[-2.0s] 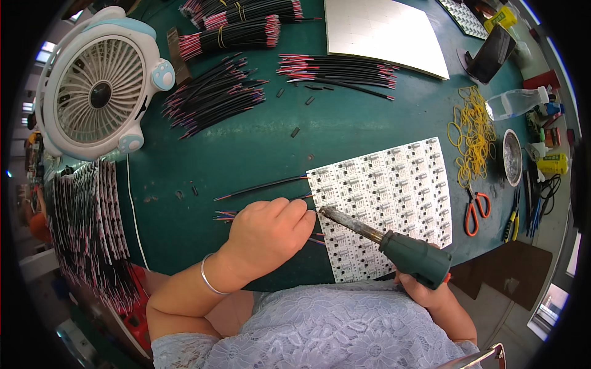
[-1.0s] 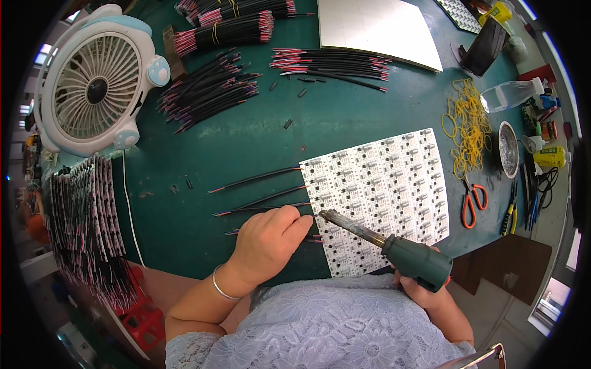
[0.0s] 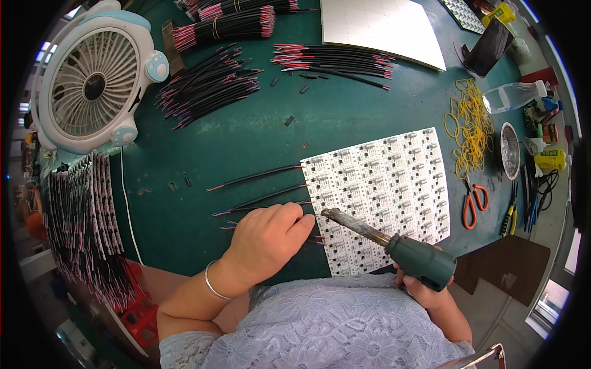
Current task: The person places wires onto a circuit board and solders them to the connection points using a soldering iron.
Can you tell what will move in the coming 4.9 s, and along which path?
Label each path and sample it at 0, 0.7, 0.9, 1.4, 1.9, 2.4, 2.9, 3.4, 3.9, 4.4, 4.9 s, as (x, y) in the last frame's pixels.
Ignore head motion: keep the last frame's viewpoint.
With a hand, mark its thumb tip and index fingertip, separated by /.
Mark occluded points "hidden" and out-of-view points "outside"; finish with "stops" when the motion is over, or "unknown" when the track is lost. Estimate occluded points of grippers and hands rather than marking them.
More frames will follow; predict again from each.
green soldering gun: (412, 255) (420, 254) (414, 258) (403, 262) (430, 240) (440, 249) (415, 259) (410, 260) (430, 251) (409, 256) (431, 244)
right hand: (398, 277)/(395, 262) (405, 275)/(402, 260) (402, 277)/(398, 262) (395, 280)/(396, 259) (424, 264)/(412, 230) (427, 280)/(417, 244) (396, 287)/(397, 257) (398, 278)/(398, 260) (410, 277)/(406, 255) (398, 276)/(396, 261) (414, 274)/(409, 242)

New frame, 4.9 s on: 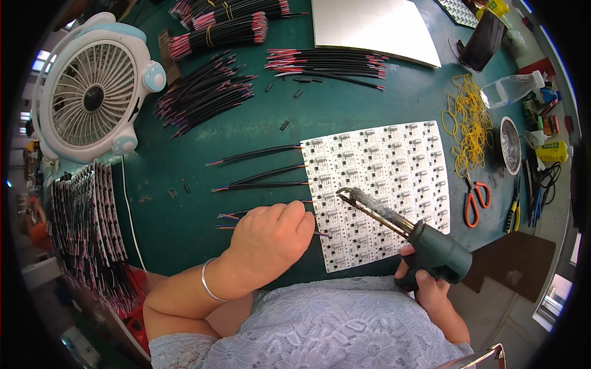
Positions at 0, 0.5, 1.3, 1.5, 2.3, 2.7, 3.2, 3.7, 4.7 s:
green soldering gun: (431, 244) (418, 257) (405, 270) (445, 260) (420, 279) (407, 278) (410, 281) (408, 278) (417, 275)
left hand: (296, 231)/(303, 218) (301, 229)/(310, 220) (303, 228)/(309, 220) (303, 226)/(308, 219) (299, 242)/(308, 236) (301, 240)/(310, 235) (301, 240)/(308, 235) (303, 241)/(307, 235) (305, 243)/(310, 239)
right hand: (415, 275)/(410, 243) (403, 281)/(398, 264) (397, 286)/(397, 269) (419, 290)/(418, 257) (401, 293)/(400, 279) (390, 296)/(389, 280) (393, 294)/(393, 285) (393, 301)/(393, 275) (391, 300)/(393, 277)

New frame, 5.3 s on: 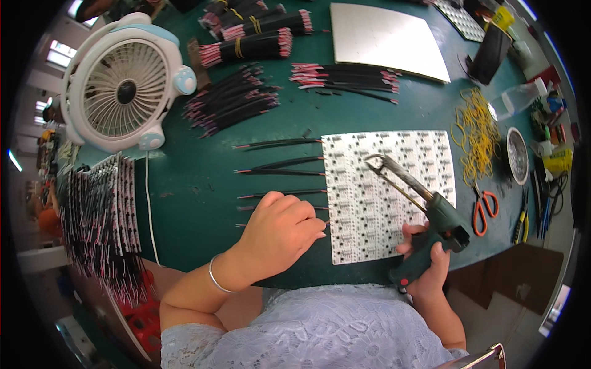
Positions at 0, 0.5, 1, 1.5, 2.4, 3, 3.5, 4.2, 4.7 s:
green soldering gun: (438, 225) (448, 222) (450, 220) (452, 222) (470, 261) (422, 298) stops
bunch of black wires with red and blue tips: hidden (228, 94) (204, 66) (207, 121) (295, 246) (298, 253) stops
left hand: (313, 228)/(316, 221) (236, 106)/(240, 90) (215, 69)/(222, 63) (203, 105)/(210, 89) (319, 252)/(330, 246) (323, 257)/(335, 249) (325, 256)/(335, 248) (327, 259)/(336, 253) (330, 259)/(340, 252)
right hand: (438, 244)/(425, 219) (451, 241)/(438, 221) (453, 239)/(439, 219) (453, 238)/(441, 218) (458, 286)/(447, 249) (402, 313)/(410, 293) (404, 310)/(408, 300) (402, 311)/(404, 300) (400, 314)/(402, 301)

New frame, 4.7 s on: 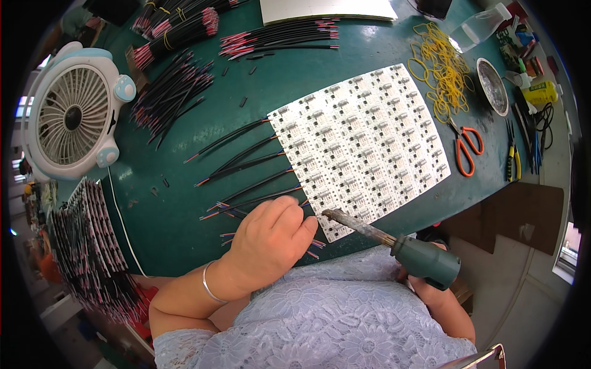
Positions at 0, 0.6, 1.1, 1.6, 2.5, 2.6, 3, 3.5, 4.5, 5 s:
green soldering gun: (417, 256) (409, 260) (451, 240) (425, 259) (426, 261) (439, 255) (422, 262) (413, 267) (476, 179) (472, 159)
bunch of black wires with red and blue tips: (270, 231) (270, 230) (271, 228) (274, 250) (280, 249) (281, 250) (280, 242) (279, 243) (176, 91) (170, 93)
left hand: (303, 232)/(313, 222) (301, 233)/(312, 224) (300, 237)/(312, 224) (302, 248)/(309, 238) (307, 248)/(316, 236) (309, 246)/(316, 236) (312, 245)/(318, 239) (312, 246)/(317, 241) (204, 83)/(199, 53) (289, 51)/(299, 36)
right hand: (400, 277)/(398, 263) (398, 280)/(398, 263) (436, 271)/(429, 236) (410, 284)/(422, 252) (409, 284)/(408, 264) (416, 280)/(413, 262) (410, 284)/(413, 263) (407, 283)/(405, 273) (479, 204)/(464, 180) (477, 180)/(461, 160)

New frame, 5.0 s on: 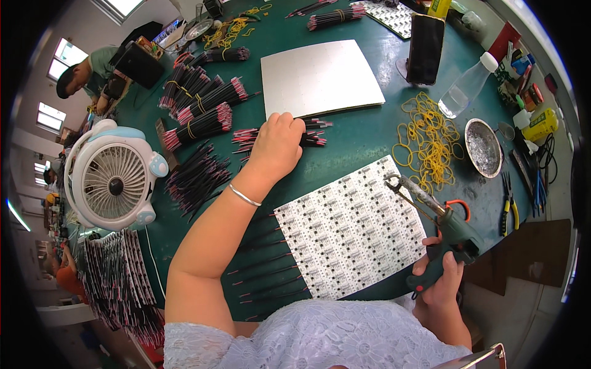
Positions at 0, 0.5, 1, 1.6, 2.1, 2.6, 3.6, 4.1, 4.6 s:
green soldering gun: (450, 232) (452, 233) (449, 214) (405, 221) (387, 248) (381, 248) (378, 248) (390, 247) (384, 250)
bunch of black wires with red and white tips: (282, 135) (229, 139) (225, 142) (246, 226) (256, 227) stops
left hand: (291, 144)/(298, 131) (233, 118)/(236, 104) (236, 120)/(234, 105) (269, 231)/(277, 218) (283, 228)/(288, 216) stops
right hand: (450, 254)/(442, 232) (450, 257)/(441, 235) (450, 241)/(434, 218) (403, 249)/(395, 222) (375, 277)/(374, 253) (371, 278)/(370, 257) (372, 269)/(371, 249) (377, 276)/(373, 260) (375, 273)/(376, 251)

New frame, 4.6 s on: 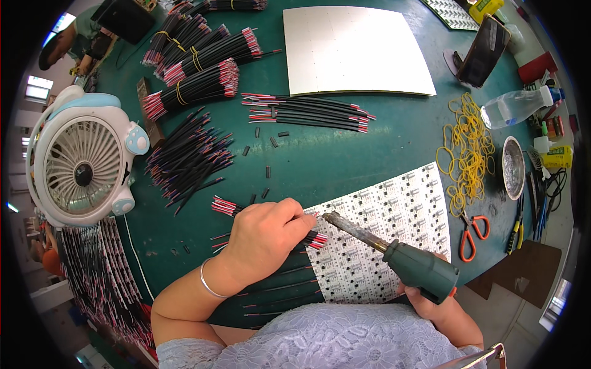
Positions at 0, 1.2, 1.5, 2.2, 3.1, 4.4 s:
green soldering gun: (411, 263) (422, 262) (449, 250) (427, 279) (416, 278) (412, 277)
bunch of black wires with red and white tips: (269, 224) (269, 225) (265, 236) (275, 255) stops
left hand: (298, 229)/(310, 221) (302, 231)/(310, 224) (296, 239)/(310, 225) (305, 251)/(316, 241) (306, 249)/(316, 238) (308, 247)/(317, 238)
right hand: (399, 288)/(401, 262) (403, 292)/(404, 264) (442, 281)/(435, 243) (412, 301)/(408, 279) (401, 299)/(406, 278) (401, 298)/(403, 274)

